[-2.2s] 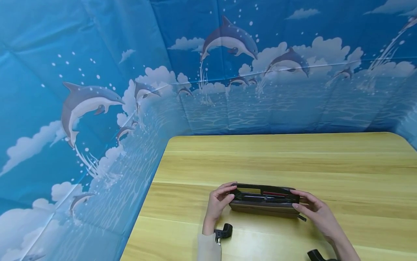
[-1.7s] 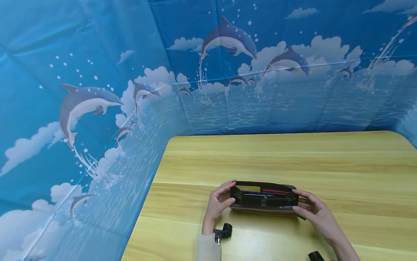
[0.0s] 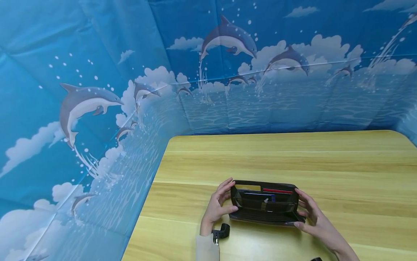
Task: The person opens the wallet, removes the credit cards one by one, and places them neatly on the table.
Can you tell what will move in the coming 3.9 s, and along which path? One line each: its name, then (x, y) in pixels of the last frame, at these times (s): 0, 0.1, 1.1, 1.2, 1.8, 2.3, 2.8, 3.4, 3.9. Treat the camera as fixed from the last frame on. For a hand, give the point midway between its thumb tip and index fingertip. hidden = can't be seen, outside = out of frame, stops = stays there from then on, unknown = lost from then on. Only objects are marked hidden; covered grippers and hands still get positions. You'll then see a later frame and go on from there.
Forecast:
right hand: (302, 206) (302, 206) (301, 209) (301, 210) (301, 210) (301, 210) (302, 210) (294, 194) (266, 196)

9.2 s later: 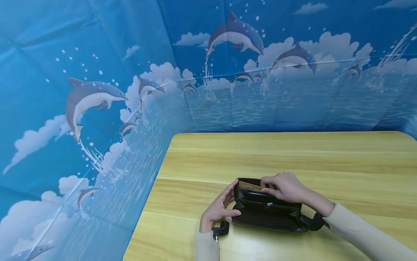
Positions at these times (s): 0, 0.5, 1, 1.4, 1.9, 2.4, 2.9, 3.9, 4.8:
gold credit card: (251, 186) (252, 184) (252, 184) (253, 182) (253, 182) (254, 181) (258, 183) (275, 169) (297, 169)
right hand: (269, 191) (270, 190) (274, 190) (274, 188) (272, 190) (272, 186) (274, 181) (291, 164) (313, 165)

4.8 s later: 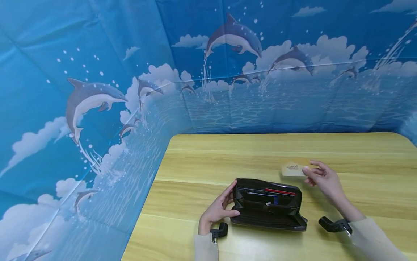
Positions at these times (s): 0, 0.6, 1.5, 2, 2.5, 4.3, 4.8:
gold credit card: (295, 170) (309, 176) (315, 178) (315, 178) (315, 178) hidden hidden
right hand: (311, 166) (326, 171) (330, 178) stops

